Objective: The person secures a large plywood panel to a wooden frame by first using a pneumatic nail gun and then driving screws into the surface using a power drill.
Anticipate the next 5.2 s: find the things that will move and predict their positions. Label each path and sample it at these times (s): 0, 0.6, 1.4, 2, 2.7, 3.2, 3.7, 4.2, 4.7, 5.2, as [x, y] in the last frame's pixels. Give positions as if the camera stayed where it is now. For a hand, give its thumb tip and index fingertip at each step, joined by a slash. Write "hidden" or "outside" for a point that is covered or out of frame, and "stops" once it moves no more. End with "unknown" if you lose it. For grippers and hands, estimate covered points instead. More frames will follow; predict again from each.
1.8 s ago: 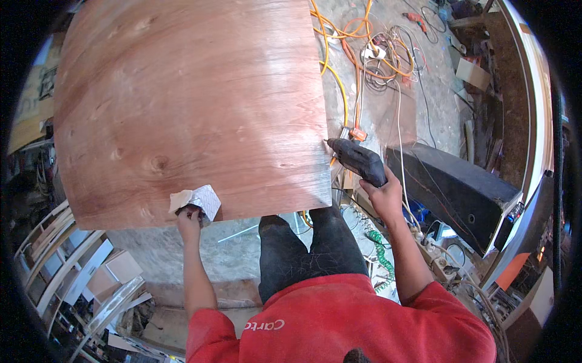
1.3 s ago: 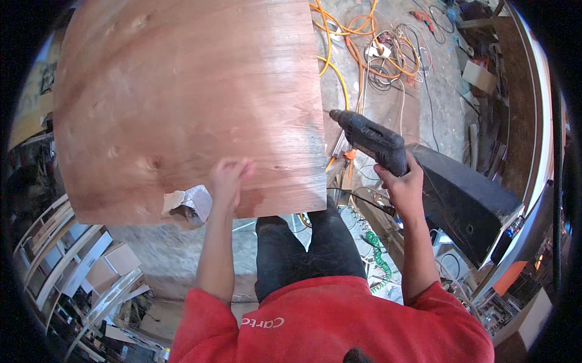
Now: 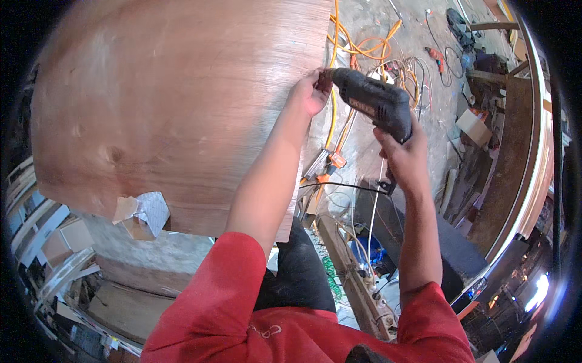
black corded power drill: [376, 102] [371, 74] [353, 53] [346, 53] [338, 50] [356, 232] [301, 277] [305, 268] [261, 294] [254, 223]
small cardboard box of screws: [142, 214] [142, 214] [142, 214] [142, 214] [142, 214] [148, 204] [153, 200] [145, 210] [139, 210] [139, 210]
small dark screw: [321, 73] [314, 62] [298, 63] [298, 63] hidden hidden hidden hidden hidden hidden
left hand: [315, 70]/[322, 68] [311, 64]/[318, 62] [243, 188]/[248, 186] [231, 195]/[235, 191] [159, 233]/[159, 226] [158, 216]/[160, 216] [163, 208]/[158, 192] [145, 221]/[144, 221] [196, 208]/[202, 204] [209, 125]/[219, 124]
right hand: [376, 133]/[386, 115] [378, 100]/[385, 84] [376, 70]/[374, 54] [373, 69]/[368, 51] [369, 63]/[360, 50] [345, 254]/[361, 242] [291, 297]/[305, 289] [297, 292]/[317, 277] [259, 319]/[273, 305] [249, 258]/[267, 245]

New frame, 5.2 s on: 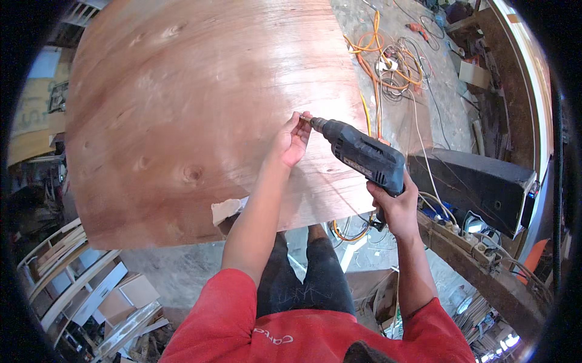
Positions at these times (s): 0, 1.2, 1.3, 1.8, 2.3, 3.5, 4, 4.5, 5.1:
black corded power drill: [366, 156] [306, 32] [300, 29] [289, 28] [286, 31] [369, 162] [337, 179] [326, 142] [330, 131]
small cardboard box of screws: [228, 214] [228, 214] [228, 214] [228, 214] [239, 220] [239, 219] [214, 209] stops
small dark screw: [300, 116] [283, 55] [281, 54] [269, 54] hidden hidden hidden hidden hidden
left hand: [295, 115]/[301, 114] [285, 53]/[285, 50] [286, 53]/[287, 50] [255, 154]/[257, 156] [246, 234]/[248, 228] [240, 232]/[238, 232] [243, 196]/[248, 195] [258, 117]/[263, 116] [265, 113]/[273, 112]
right hand: [370, 186]/[378, 173] [317, 45]/[323, 38] [313, 42]/[317, 35] [304, 35]/[303, 27] [302, 35]/[297, 26] [376, 186]/[381, 168] [341, 214]/[349, 202] [331, 175]/[340, 166] [336, 159]/[344, 150]

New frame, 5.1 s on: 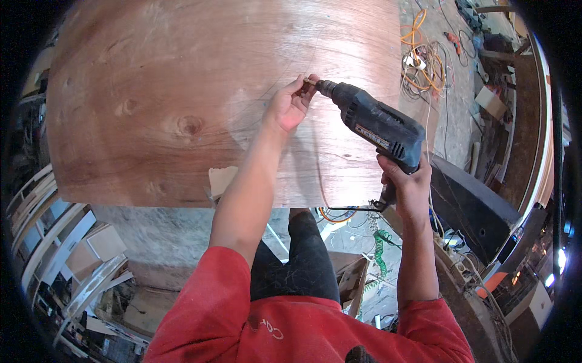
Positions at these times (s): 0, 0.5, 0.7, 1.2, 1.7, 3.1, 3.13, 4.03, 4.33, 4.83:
black corded power drill: [382, 125] [377, 115] [373, 109] [360, 62] [334, 41] [369, 150] [370, 161] [248, 258] [245, 247] [212, 238]
small cardboard box of screws: [222, 182] [222, 182] [222, 182] [222, 182] [222, 182] [240, 190] [238, 189] [89, 149] stops
small dark screw: [305, 80] [307, 74] [309, 69] [309, 54] [296, 55] hidden hidden hidden hidden hidden
left hand: [298, 75]/[308, 76] [302, 72]/[308, 72] [304, 67]/[308, 67] [304, 57]/[309, 52] [291, 85]/[298, 83] [249, 213]/[252, 210] [246, 213]/[247, 211] [91, 150]/[96, 147] [91, 139]/[93, 137] [94, 140]/[96, 139]
right hand: [381, 159]/[389, 150] [379, 147]/[389, 133] [378, 141]/[392, 117] [369, 87]/[376, 72] [359, 59]/[359, 44] [371, 180]/[381, 162] [371, 190]/[380, 172] [242, 281]/[255, 277] [240, 268]/[252, 266] [206, 259]/[220, 258]

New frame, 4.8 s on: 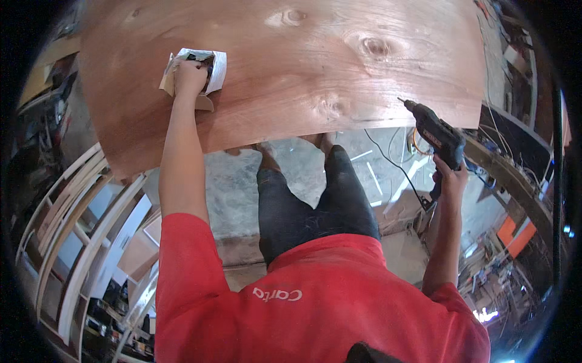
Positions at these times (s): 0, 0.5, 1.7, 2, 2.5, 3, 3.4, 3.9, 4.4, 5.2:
black corded power drill: [439, 136] [404, 142] [341, 25] outside outside outside outside outside outside outside
small cardboard box of screws: [195, 74] [194, 75] [194, 75] [194, 75] [194, 75] [194, 75] [194, 75] [194, 75] [194, 75] [207, 71]
small dark screw: hidden hidden [281, 25] [263, 8] [272, 11] [269, 9] [265, 7] [255, 8] [255, 8] hidden
left hand: [203, 66]/[203, 67] [235, 88]/[237, 84] [278, 26]/[284, 23] [263, 8]/[265, 7] [277, 12]/[277, 9] [275, 9]/[273, 6] [269, 9]/[269, 4] [291, 50]/[299, 50] [217, 76]/[219, 74] [215, 66]/[219, 70]
right hand: [436, 157]/[442, 156] [402, 173]/[410, 168] [357, 49]/[362, 29] [321, 5]/outside outside outside outside outside outside outside

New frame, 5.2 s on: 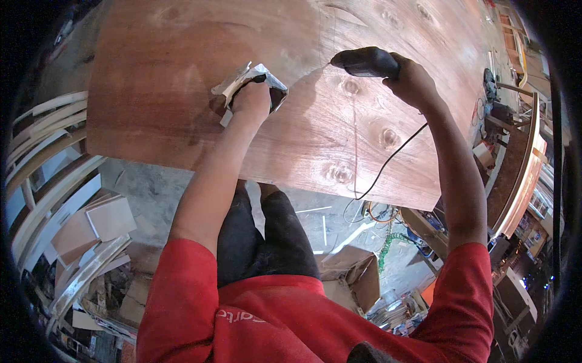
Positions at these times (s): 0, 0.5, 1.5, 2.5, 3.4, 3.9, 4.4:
black corded power drill: [367, 63] [368, 72] [393, 185] [387, 199] [290, 195] [243, 229] [223, 221]
small dark screw: hidden hidden hidden hidden [184, 128] [203, 194] [184, 191]
left hand: [261, 92]/[260, 96] [272, 98]/[274, 92] [249, 107]/[244, 105] [254, 98]/[250, 88] [180, 131]/[184, 134] [197, 194]/[200, 190] [183, 188]/[186, 186]
right hand: [387, 79]/[385, 61] [384, 93]/[386, 70] [388, 206]/[392, 202] [379, 218]/[384, 216] [292, 226]/[303, 215] [254, 256]/[260, 231] [234, 248]/[240, 220]

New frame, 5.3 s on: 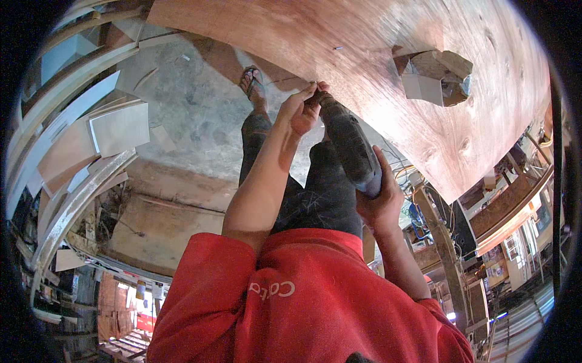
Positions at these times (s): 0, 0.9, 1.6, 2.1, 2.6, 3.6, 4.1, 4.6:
black corded power drill: [351, 145] [356, 139] [355, 130] [346, 129] [391, 156] [382, 155] [379, 173] [334, 140]
small dark screw: [337, 48] [337, 48] [337, 48] [337, 48] hidden hidden hidden [247, 73]
left hand: [311, 85]/[319, 83] [306, 116]/[326, 119] [229, 121]/[240, 117] [237, 94]/[238, 90] [336, 52]/[331, 43] [346, 49]/[354, 48] [351, 62]/[349, 54] [239, 72]/[248, 73]
right hand: [360, 189]/[377, 146] [368, 174]/[378, 136] [374, 161]/[378, 125] [382, 156]/[371, 120] [396, 185]/[412, 159] [378, 189]/[398, 169] [376, 203]/[395, 185] [338, 185]/[359, 151]

